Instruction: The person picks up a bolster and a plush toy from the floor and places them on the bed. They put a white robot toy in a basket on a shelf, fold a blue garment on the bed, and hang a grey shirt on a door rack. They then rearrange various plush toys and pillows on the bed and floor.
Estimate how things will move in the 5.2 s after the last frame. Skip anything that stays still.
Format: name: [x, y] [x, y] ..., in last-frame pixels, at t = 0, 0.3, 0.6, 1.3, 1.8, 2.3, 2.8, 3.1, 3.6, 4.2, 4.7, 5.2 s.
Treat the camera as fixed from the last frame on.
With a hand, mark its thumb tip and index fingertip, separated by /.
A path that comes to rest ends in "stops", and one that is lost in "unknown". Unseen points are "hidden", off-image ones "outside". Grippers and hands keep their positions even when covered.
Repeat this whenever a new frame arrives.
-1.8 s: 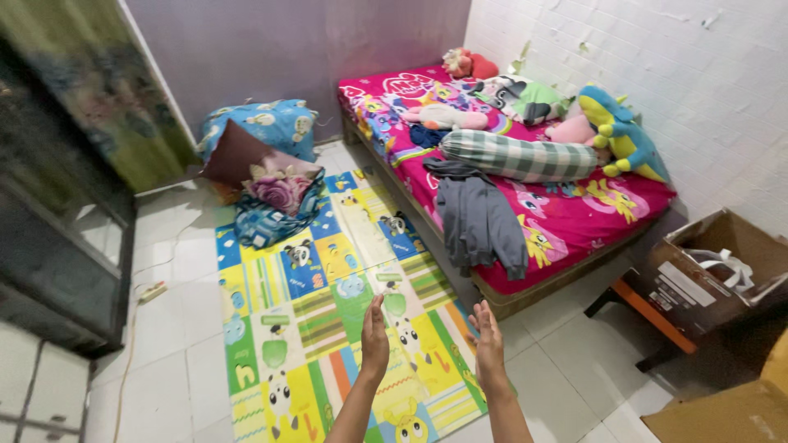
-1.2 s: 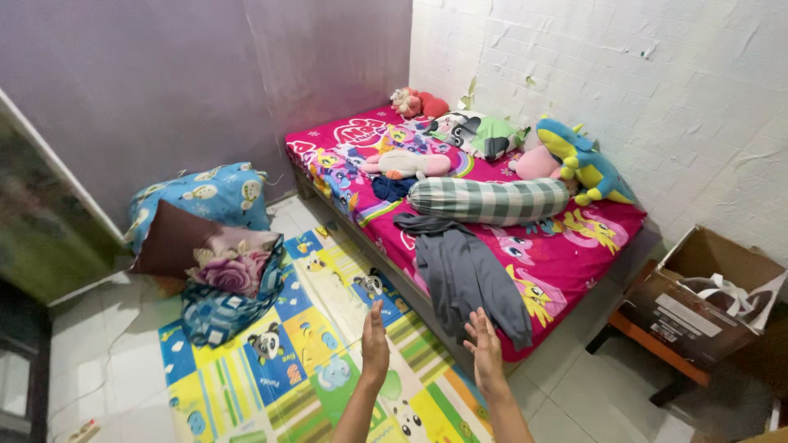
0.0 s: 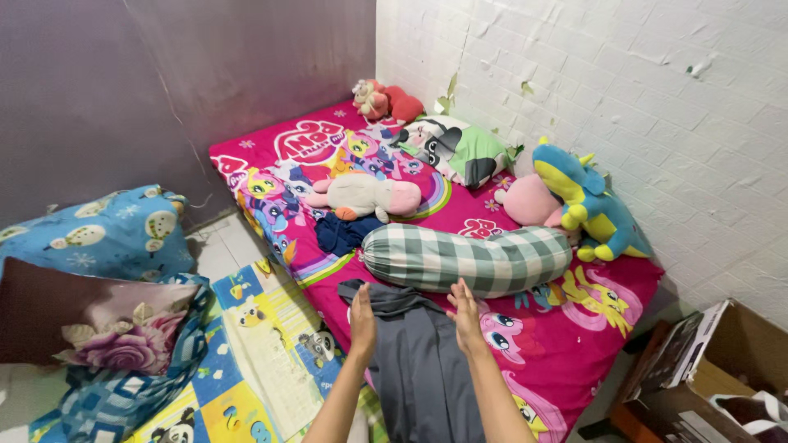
green checked bolster: [468, 262] [468, 262] [450, 259] [451, 279] [448, 279] [378, 268] [263, 276] [167, 314] [241, 349] stops
left hand: [360, 290]/[367, 284] [375, 252]/[377, 250] [398, 240]/[389, 231] [408, 272]/[415, 248] [401, 274]/[403, 265] [328, 262]/[327, 246] [191, 309]/[178, 292] [112, 312]/[106, 301] [223, 251]/[217, 242] [321, 210]/[317, 204] [351, 212]/[347, 208] [356, 227]/[354, 214]
right hand: [461, 288]/[462, 280] [451, 255]/[454, 256] [443, 228]/[453, 234] [464, 262]/[508, 277] [485, 261]/[501, 278] [417, 250]/[425, 254] [296, 250]/[303, 250] [235, 264]/[238, 257] [287, 243]/[296, 236] [364, 206]/[370, 204] [387, 206]/[393, 205] [388, 218]/[391, 220]

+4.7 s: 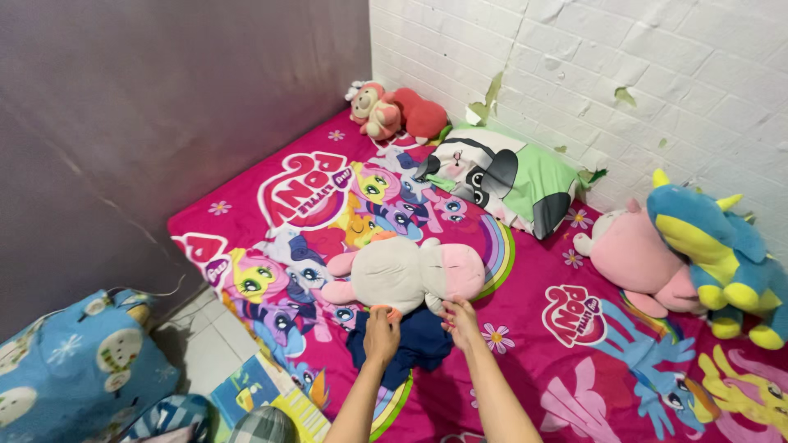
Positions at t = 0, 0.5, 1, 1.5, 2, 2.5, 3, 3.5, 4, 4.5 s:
cream and pink cow plush: [404, 273] [401, 274] [398, 277] [395, 271] [310, 307] [181, 394] outside outside stops
left hand: [396, 319]/[389, 310] [395, 315]/[389, 294] [393, 319]/[384, 287] [373, 312]/[366, 279] [277, 388]/[266, 353] outside outside outside/[183, 421] [303, 338]/[310, 319] [323, 293]/[333, 283]
right hand: [448, 300]/[452, 291] [439, 294]/[441, 294] [420, 283]/[424, 285] [410, 284]/[414, 287] [328, 329]/[334, 332] outside outside [304, 368]/[306, 351] [426, 306]/[426, 295] [442, 276]/[440, 268]

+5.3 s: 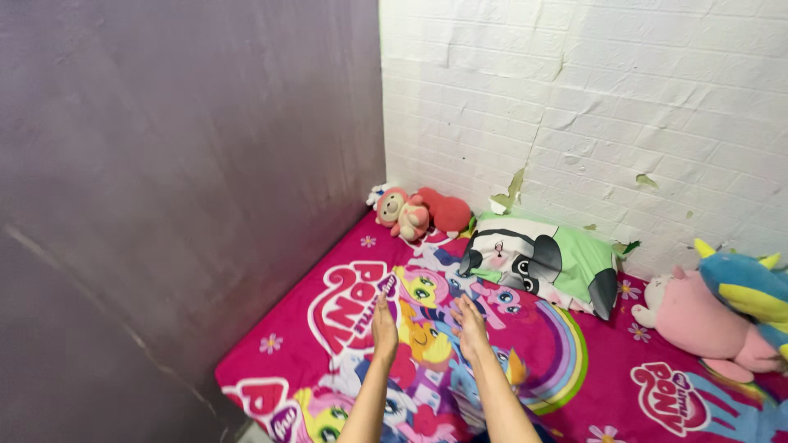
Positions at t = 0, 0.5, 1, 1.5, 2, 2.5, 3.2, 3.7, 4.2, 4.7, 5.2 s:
pink hooded bear plush: [403, 213] [403, 213] [403, 213] [403, 213] [403, 213] [392, 218] [372, 240] [374, 249] stops
small white and blue plush: [378, 194] [378, 194] [378, 194] [378, 194] [378, 194] [378, 194] [378, 194] [378, 194] [378, 194] [371, 197] [377, 216]
left hand: [380, 298]/[383, 293] [351, 283]/[362, 279] [333, 276]/[344, 271] [331, 236]/[335, 231] [376, 217]/[377, 218] [375, 217]/[378, 221] [373, 225]/[356, 222] [387, 250]/[372, 234] [386, 253]/[373, 240] [385, 255]/[375, 244] [365, 244]/[366, 248]
right hand: [462, 298]/[462, 292] [429, 287]/[434, 283] [438, 273]/[443, 267] [418, 234]/[420, 229] [419, 219]/[424, 218] [401, 212]/[413, 201] [395, 231]/[394, 232] [383, 226]/[386, 221] [370, 212]/[377, 206] [382, 212]/[382, 211] [394, 239]/[393, 238]

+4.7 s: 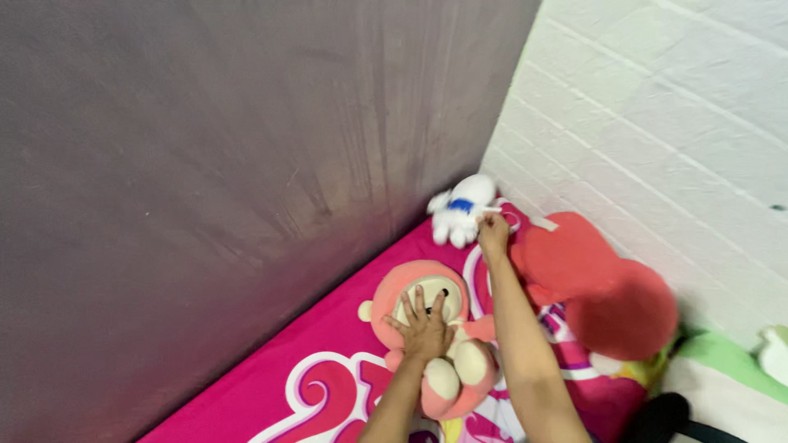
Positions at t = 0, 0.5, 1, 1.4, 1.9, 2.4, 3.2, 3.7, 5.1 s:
pink hooded bear plush: [431, 332] [425, 351] [417, 339] [425, 344] [408, 392] outside hidden hidden hidden
red plush toy: [593, 285] [593, 285] [593, 285] [595, 289] [539, 356] [442, 434] outside outside outside
small white and blue plush: [462, 208] [454, 320] [449, 326] [451, 330] [430, 378] outside hidden hidden hidden
left hand: [456, 331]/[442, 293] [415, 328]/[417, 324] [444, 355]/[418, 356] [442, 357]/[438, 350] [431, 404]/[427, 395] outside unknown
right hand: [478, 214]/[479, 213] [487, 317]/[485, 314] [523, 308]/[520, 302] [549, 284]/[539, 292] [487, 382]/[487, 370] outside outside outside unknown

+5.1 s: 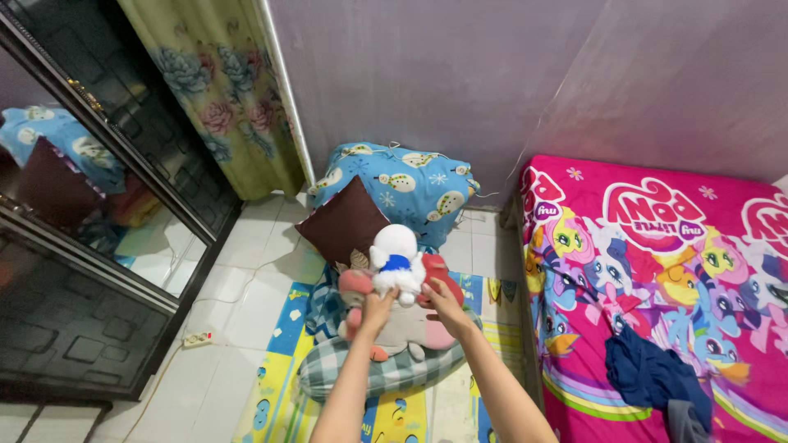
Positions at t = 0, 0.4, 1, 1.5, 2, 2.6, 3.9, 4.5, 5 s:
pink hooded bear plush: [359, 299] [279, 342] stops
red plush toy: [441, 281] [480, 280] stops
small white and blue plush: [396, 262] [416, 275] [328, 413] outside outside hidden hidden outside outside
left hand: [397, 287]/[392, 291] [406, 312]/[379, 291] [348, 416]/[348, 395] outside outside unknown
right hand: [424, 288]/[428, 279] [416, 295]/[426, 281] outside/[355, 417] outside outside unknown

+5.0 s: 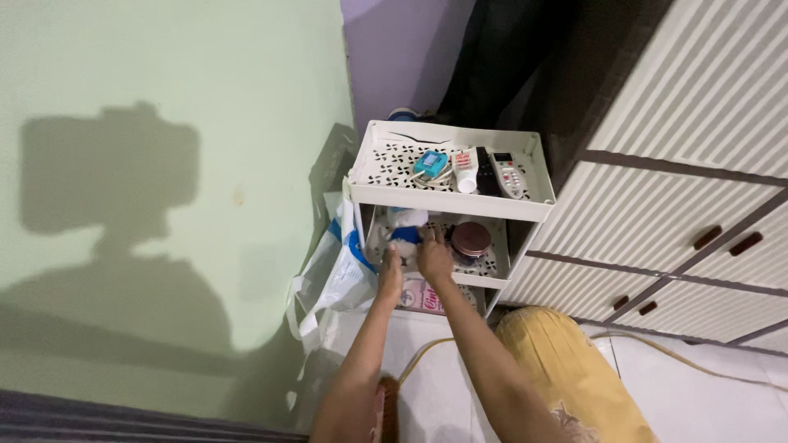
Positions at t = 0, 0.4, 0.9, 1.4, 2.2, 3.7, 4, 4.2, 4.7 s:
small white and blue plush: [404, 235] [377, 308] [377, 308] [377, 308] hidden hidden hidden hidden hidden
left hand: [391, 247]/[392, 245] [387, 260]/[391, 256] [414, 341]/[431, 318] [552, 419]/[579, 361] unknown
right hand: [420, 245]/[422, 226] [413, 272]/[415, 257] [540, 355]/[546, 338] outside unknown

